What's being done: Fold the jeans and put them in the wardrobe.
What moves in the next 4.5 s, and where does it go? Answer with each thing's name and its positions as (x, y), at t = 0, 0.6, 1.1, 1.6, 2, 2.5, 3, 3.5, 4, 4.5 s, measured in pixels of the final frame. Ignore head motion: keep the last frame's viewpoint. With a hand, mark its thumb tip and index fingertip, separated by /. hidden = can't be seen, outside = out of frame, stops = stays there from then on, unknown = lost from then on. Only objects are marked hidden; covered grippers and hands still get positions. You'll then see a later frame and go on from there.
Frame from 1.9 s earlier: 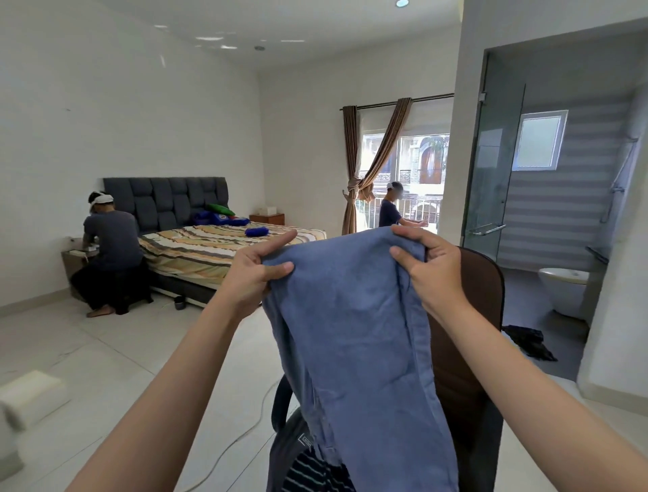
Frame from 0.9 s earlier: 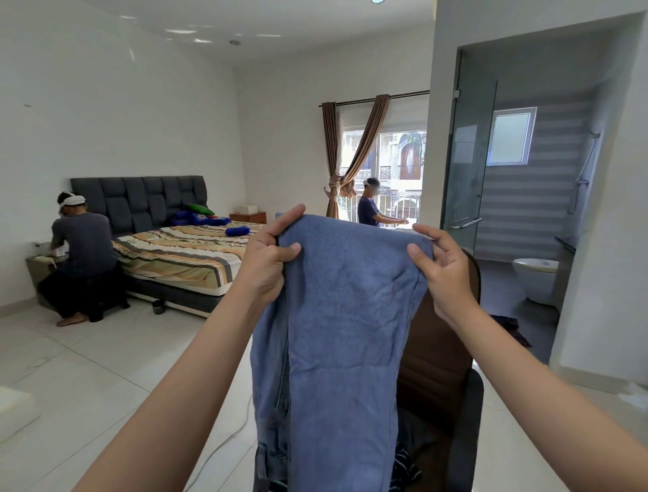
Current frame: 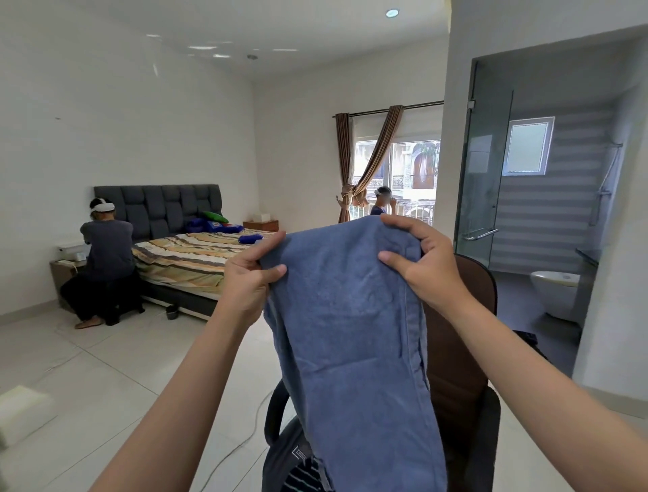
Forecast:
blue jeans: (356, 347) (345, 345) (338, 360) (309, 328) (306, 291) (321, 279) (316, 290) (310, 296) (305, 287) (304, 290)
left hand: (288, 273)/(286, 234) (295, 245)/(296, 216) (292, 263)/(285, 234) (294, 262)/(290, 229) (286, 242)/(284, 216) (296, 241)/(297, 223) (307, 245)/(307, 228) (306, 239)/(308, 223) (301, 235)/(304, 207) (301, 235)/(306, 210)
right hand: (378, 254)/(383, 220) (396, 253)/(401, 226) (382, 259)/(386, 238) (361, 283)/(368, 258) (345, 259)/(341, 244) (340, 236)/(340, 212) (351, 250)/(347, 224) (357, 248)/(349, 238) (343, 248)/(343, 226) (350, 245)/(344, 228)

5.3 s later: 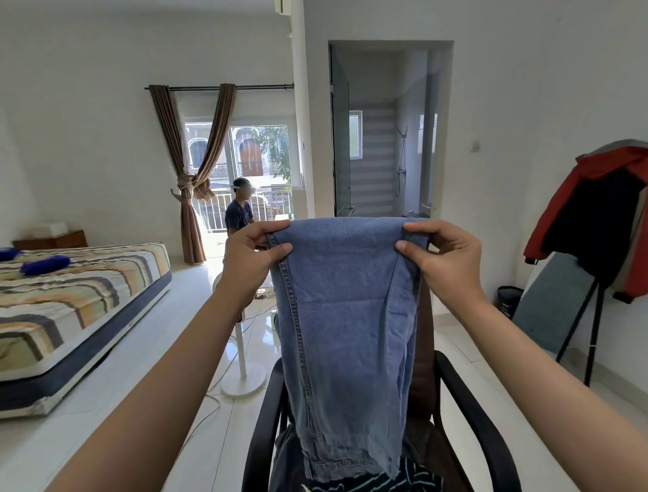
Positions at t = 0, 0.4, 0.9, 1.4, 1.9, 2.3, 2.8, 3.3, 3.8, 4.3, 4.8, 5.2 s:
blue jeans: (346, 335) (350, 336) (355, 335) (383, 329) (372, 331) (349, 331) (352, 318) (338, 309) (354, 327) (390, 345) (368, 339) (358, 324)
left hand: (289, 249)/(287, 222) (288, 261)/(276, 232) (277, 264)/(265, 243) (331, 320)/(295, 283) (315, 285)/(284, 236) (301, 275)/(313, 252) (338, 242)/(329, 184) (311, 222)/(300, 163) (279, 213)/(274, 179) (308, 282)/(315, 261) (306, 247)/(303, 215) (303, 251)/(302, 207)
right hand: (398, 243)/(405, 227) (400, 237)/(409, 219) (391, 229)/(402, 210) (386, 208)/(396, 187) (416, 207)/(428, 189) (407, 209)/(421, 191) (415, 258)/(469, 211) (371, 340)/(402, 291) (392, 288)/(399, 268) (412, 275)/(420, 254) (409, 306)/(408, 278) (422, 293)/(400, 266)

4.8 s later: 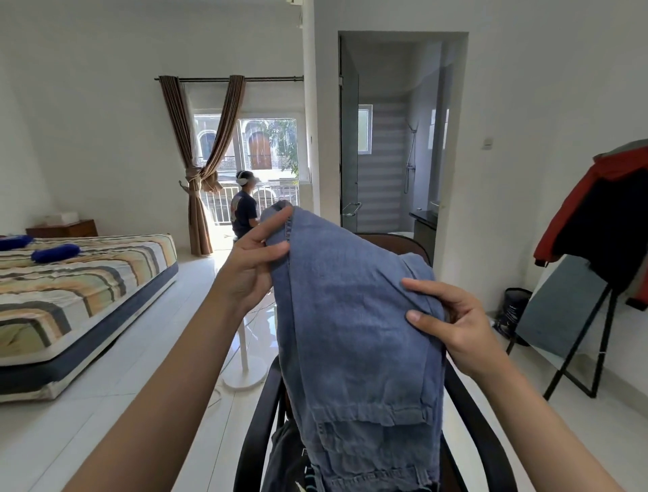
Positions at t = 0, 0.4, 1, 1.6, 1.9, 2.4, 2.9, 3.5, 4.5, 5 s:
blue jeans: (358, 347) (348, 330) (339, 330) (375, 303) (372, 327) (356, 350) (351, 359) (335, 362) (380, 355) (363, 370)
left hand: (296, 248)/(296, 213) (294, 251)/(295, 205) (294, 266)/(295, 209) (272, 273)/(295, 254) (280, 270)/(292, 255) (309, 309)/(307, 255) (318, 297)/(322, 257) (305, 287)/(301, 240) (331, 321)/(294, 263) (326, 312)/(316, 274)
right hand: (402, 315)/(403, 284) (415, 302)/(395, 271) (378, 290)/(370, 241) (388, 205)/(387, 149) (403, 214)/(410, 168) (401, 238)/(409, 200) (408, 242)/(412, 213) (379, 311)/(416, 246) (421, 264)/(422, 240) (410, 299)/(413, 261)

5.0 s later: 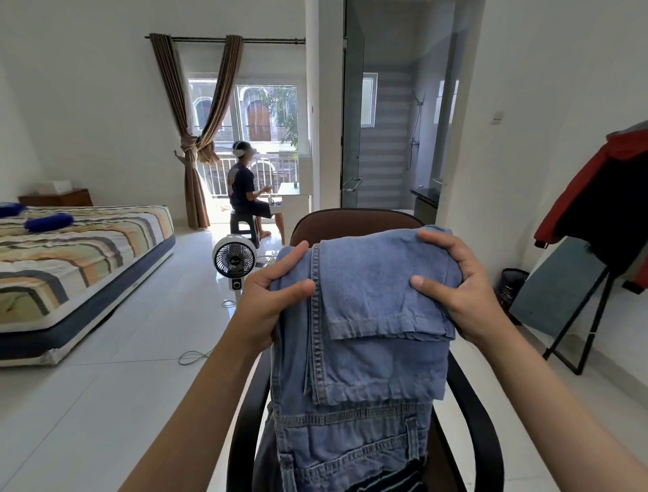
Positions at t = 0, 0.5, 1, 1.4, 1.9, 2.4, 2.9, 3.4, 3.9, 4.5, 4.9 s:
blue jeans: (359, 350) (354, 361) (341, 355) (337, 356) (347, 338) (341, 339) (340, 319) (336, 325) (356, 345) (346, 437) (331, 460)
left hand: (322, 289)/(313, 249) (312, 283)/(316, 253) (296, 274)/(294, 242) (301, 271)/(294, 241) (300, 294)/(295, 252) (282, 275)/(276, 242) (274, 266)/(262, 220) (276, 257)/(263, 219) (288, 325)/(278, 284) (330, 403)/(323, 350) (322, 414)/(319, 406)
right hand: (412, 278)/(417, 238) (415, 288)/(424, 239) (398, 301)/(403, 281) (392, 309)/(397, 275) (398, 301)/(418, 266) (409, 289)/(427, 261) (394, 266)/(426, 217) (412, 274)/(415, 246) (402, 302)/(403, 273) (378, 385)/(375, 355) (373, 408)/(372, 377)

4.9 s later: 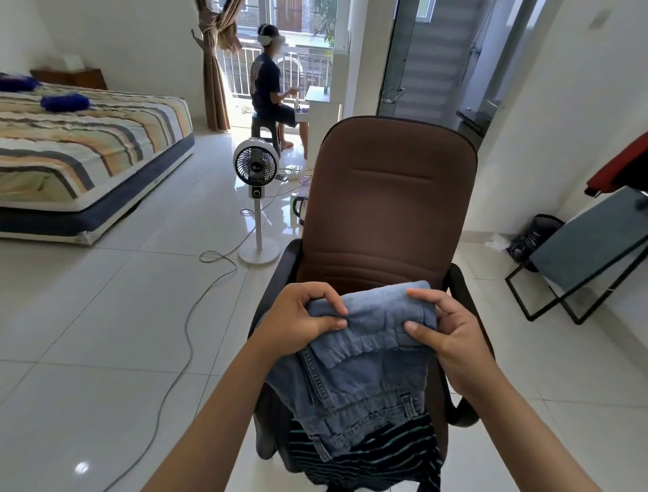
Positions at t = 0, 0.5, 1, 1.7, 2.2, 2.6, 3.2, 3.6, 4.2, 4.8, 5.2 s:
blue jeans: (352, 363) (333, 364) (324, 393) (345, 392) (354, 374) (362, 391) (399, 432) outside hidden hidden hidden
left hand: (346, 323)/(345, 315) (337, 337)/(346, 331) (335, 363)/(344, 360) (342, 374)/(347, 362) (304, 333)/(313, 334) (310, 363)/(322, 354) (336, 425)/(348, 379) outside unknown
right hand: (404, 325)/(405, 296) (420, 322)/(411, 302) (376, 371)/(366, 348) (380, 375)/(374, 342) (400, 373)/(397, 327) (396, 392)/(398, 338) (438, 487)/(451, 410) outside unknown

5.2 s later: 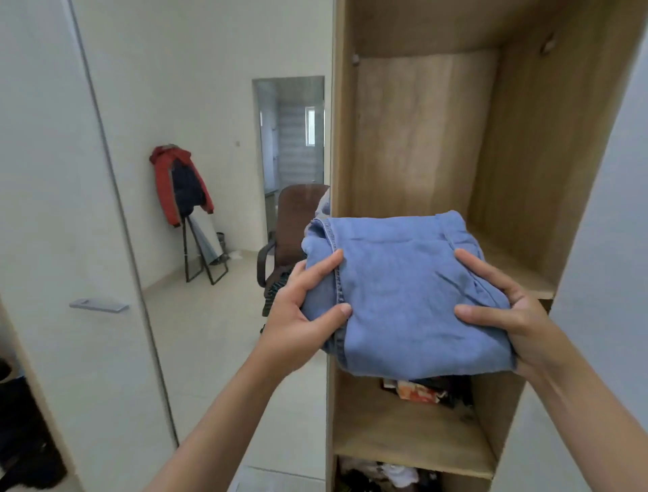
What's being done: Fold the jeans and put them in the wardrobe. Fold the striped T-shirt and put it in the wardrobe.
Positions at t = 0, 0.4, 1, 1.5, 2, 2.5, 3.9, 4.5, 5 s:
blue jeans: (405, 294) (469, 184) (431, 177) (425, 215) (429, 221) (418, 218) (418, 218) (418, 218) hidden
left hand: (351, 309)/(346, 255) (419, 197)/(415, 153) (404, 182)/(401, 154) (402, 218)/(398, 199) (421, 199)/(412, 193) (416, 217)/(405, 216) (402, 259)/(389, 259) outside unknown
right hand: (459, 318)/(452, 257) (501, 202)/(507, 156) (449, 186)/(457, 161) (439, 221)/(440, 207) (431, 204)/(436, 194) (429, 215)/(441, 214) (437, 252)/(444, 249) outside/(266, 476) unknown

